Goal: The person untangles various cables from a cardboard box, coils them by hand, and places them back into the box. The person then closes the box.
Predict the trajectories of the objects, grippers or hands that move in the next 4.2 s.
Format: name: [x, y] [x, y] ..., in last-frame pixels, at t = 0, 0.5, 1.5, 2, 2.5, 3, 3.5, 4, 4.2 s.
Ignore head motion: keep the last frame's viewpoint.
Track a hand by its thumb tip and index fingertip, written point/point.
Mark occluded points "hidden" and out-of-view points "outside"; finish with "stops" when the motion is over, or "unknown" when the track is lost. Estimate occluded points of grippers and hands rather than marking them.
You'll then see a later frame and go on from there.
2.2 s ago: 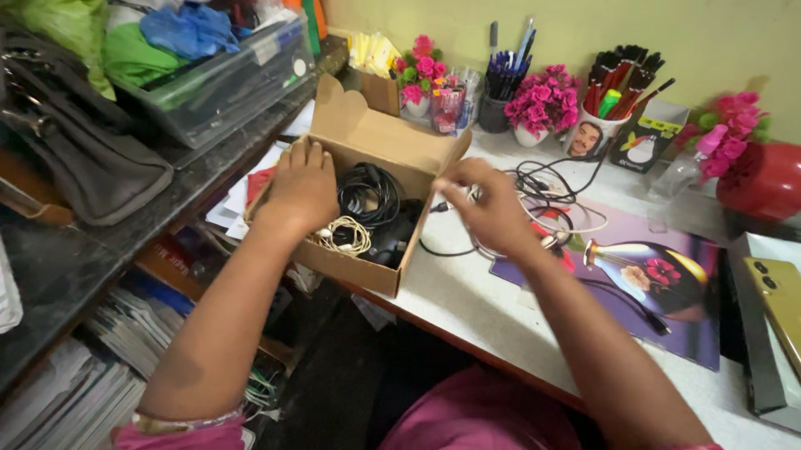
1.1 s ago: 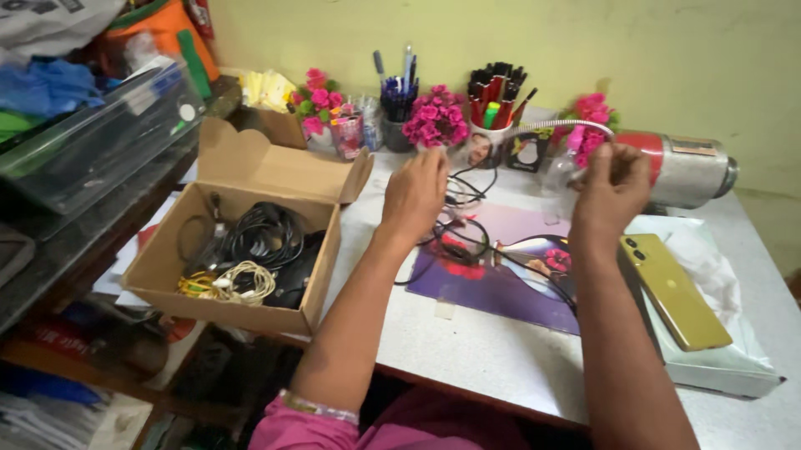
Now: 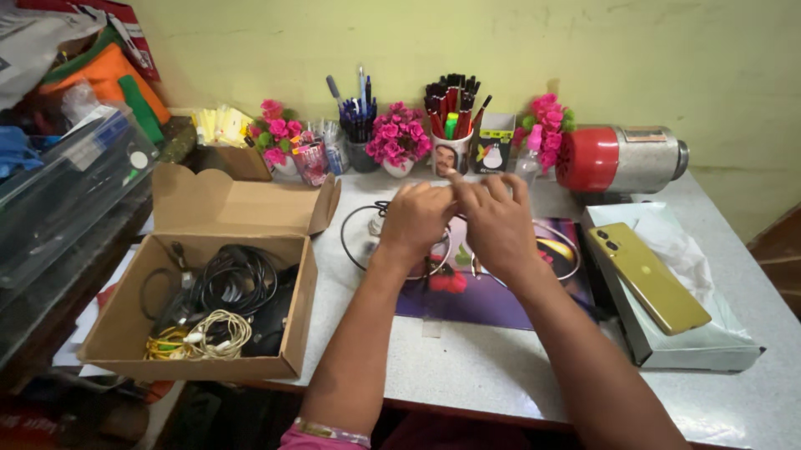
white braided cable: [461, 222] [476, 174] [455, 213] [417, 159] [447, 204] [382, 170] [461, 212] [382, 164] [385, 176]
left hand: [463, 204]/[452, 204] [383, 182]/[378, 185] [434, 197]/[428, 177] [349, 167]/[368, 167] [439, 205]/[453, 205] [327, 168]/[343, 142] [459, 220]/[476, 209] [354, 175]/[371, 168] [394, 175]/[388, 160]
right hand: [470, 210]/[459, 176] [559, 181]/[562, 163] [469, 199]/[472, 192] [474, 199]/[468, 180] [460, 209]/[460, 199] [444, 236]/[444, 215] [479, 188]/[479, 183] [454, 226]/[452, 217] [441, 231]/[444, 221]

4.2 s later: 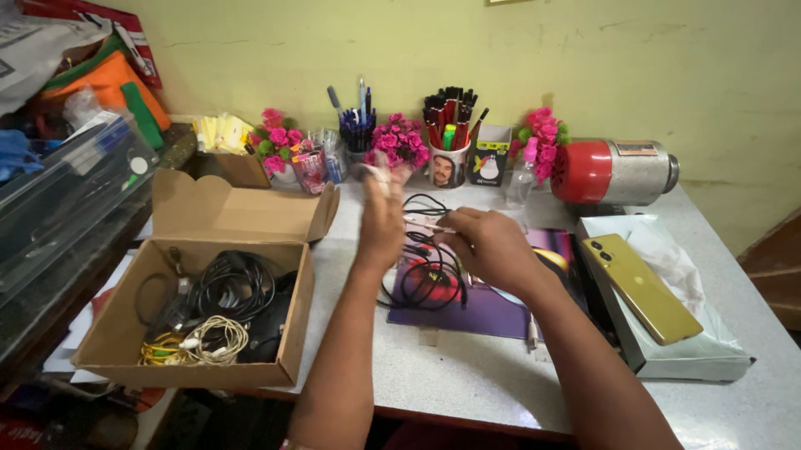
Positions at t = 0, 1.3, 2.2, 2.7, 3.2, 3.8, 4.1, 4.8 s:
white braided cable: [386, 183] [454, 226] [491, 205] [489, 210] [459, 214] [244, 246] [128, 297] [189, 287]
left hand: [394, 182]/[388, 167] [448, 210]/[465, 208] [471, 225]/[473, 229] [491, 236]/[505, 222] [461, 226]/[470, 211] [254, 269]/[246, 242] [106, 317]/[92, 258] [181, 286]/[166, 250]
right hand: [440, 238]/[443, 228] [457, 198]/[456, 200] [516, 172]/[504, 183] [522, 177]/[508, 187] [469, 190]/[473, 189] [262, 215]/[261, 181] [153, 295]/[164, 274] [215, 321]/[208, 311]

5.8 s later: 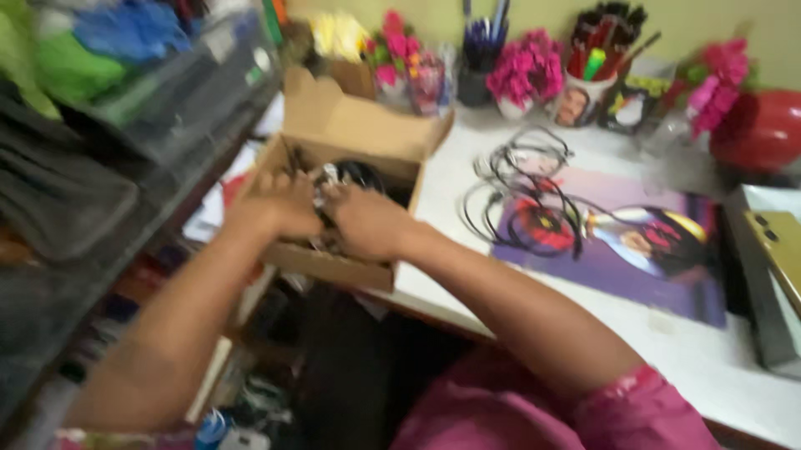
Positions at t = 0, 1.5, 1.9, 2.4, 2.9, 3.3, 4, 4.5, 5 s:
black USB cable: [547, 225] [565, 222] [654, 183] [595, 207] [591, 214] [562, 165] [611, 202] [541, 130] [602, 149]
left hand: [319, 228]/[301, 183] [559, 145]/[565, 134] [600, 208]/[602, 194] [569, 152]/[585, 185] [603, 190]/[606, 219] [458, 103]/[478, 101] [583, 171]/[593, 168] [416, 98]/[431, 59] [564, 146]/[574, 132]
right hand: [332, 236]/[325, 208] [677, 162]/[685, 168] [739, 140]/[717, 153] [599, 184]/[612, 162] [590, 200]/[596, 184] [591, 184]/[596, 189] [678, 157]/[679, 159] [620, 202]/[607, 193] [695, 138]/[689, 126]

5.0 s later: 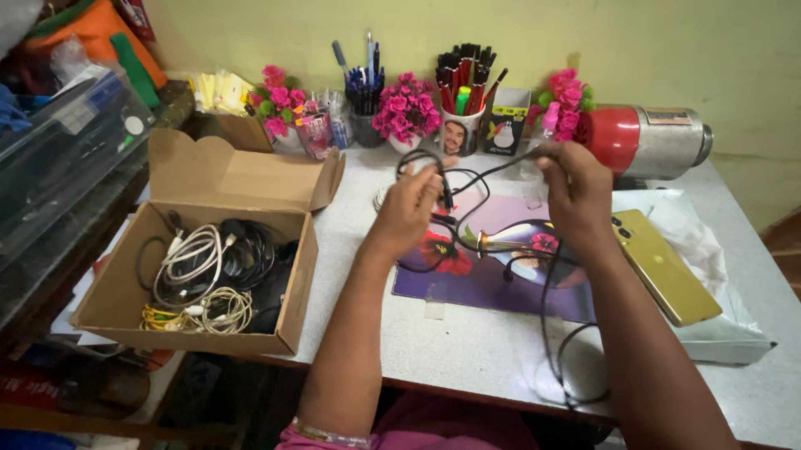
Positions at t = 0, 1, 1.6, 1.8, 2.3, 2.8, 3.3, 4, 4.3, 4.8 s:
black USB cable: [469, 181] [435, 163] [473, 174] [488, 150] [402, 195] [478, 182] [395, 165] [353, 178] [442, 132] [455, 156]
left hand: [439, 181]/[450, 166] [418, 175]/[438, 186] [440, 189]/[453, 206] [428, 183]/[439, 208] [334, 152]/[344, 117] [457, 216]/[477, 216] [337, 160]/[367, 126] [309, 156]/[311, 115] [422, 142]/[460, 123] [442, 161]/[439, 177]
right hand: [542, 160]/[535, 151] [479, 189]/[476, 146] [490, 166]/[492, 157] [548, 120]/[559, 116] [436, 238]/[440, 229] [522, 148]/[513, 143] [446, 223]/[432, 202] [480, 172]/[467, 151] [487, 135]/[484, 133] [502, 132]/[501, 131]

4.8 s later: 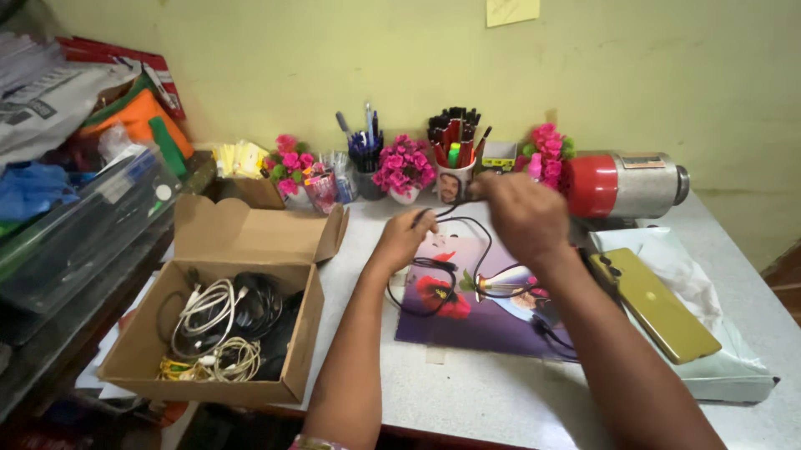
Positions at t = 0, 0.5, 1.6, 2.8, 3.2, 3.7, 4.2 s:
black USB cable: [444, 209] [390, 191] [361, 208] [417, 201] [470, 235] [351, 207] [445, 225]
left hand: [435, 213]/[433, 228] [347, 186]/[360, 195] [328, 186]/[338, 157] [418, 197]/[426, 179] [451, 231]/[482, 255] [318, 191]/[331, 172] [445, 222]/[457, 238]
right hand: [481, 188]/[480, 188] [443, 240]/[441, 233] [425, 282]/[426, 265] [481, 247]/[471, 239] [472, 214]/[483, 222] [497, 262]/[488, 266] [519, 212]/[507, 206]

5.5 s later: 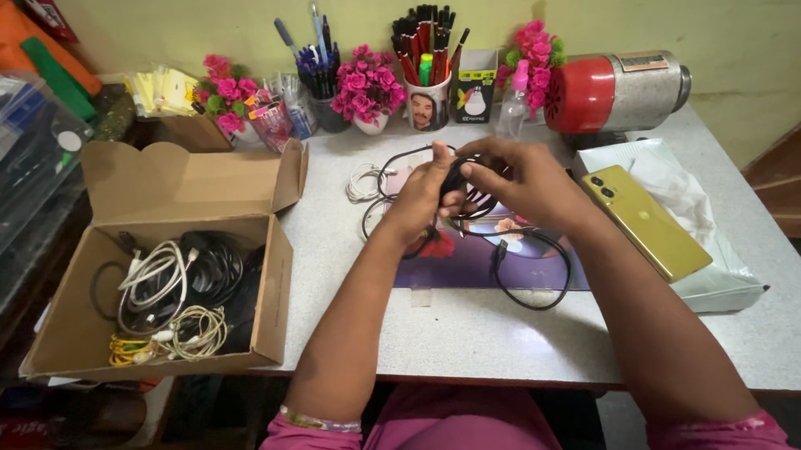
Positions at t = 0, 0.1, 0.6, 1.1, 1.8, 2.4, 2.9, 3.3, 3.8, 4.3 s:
black USB cable: [469, 189] [472, 192] [412, 184] [318, 245] [258, 246] [263, 257] [277, 234] [240, 245] [225, 240] [300, 234]
left hand: [438, 146]/[466, 183] [452, 149]/[471, 178] [388, 159]/[397, 140] [267, 223]/[287, 205] [215, 238]/[214, 224] [208, 257]/[204, 239] [271, 257]/[277, 213] [210, 241]/[198, 193] [185, 247]/[181, 188] [261, 256]/[236, 182]
right hand: [469, 175]/[464, 159] [470, 171]/[466, 159] [407, 158]/[410, 136] [303, 209]/[295, 190] [261, 278]/[250, 210] [290, 257]/[291, 254] [306, 244]/[299, 213] [294, 291]/[265, 238] [275, 293]/[253, 212] [324, 245]/[315, 203]

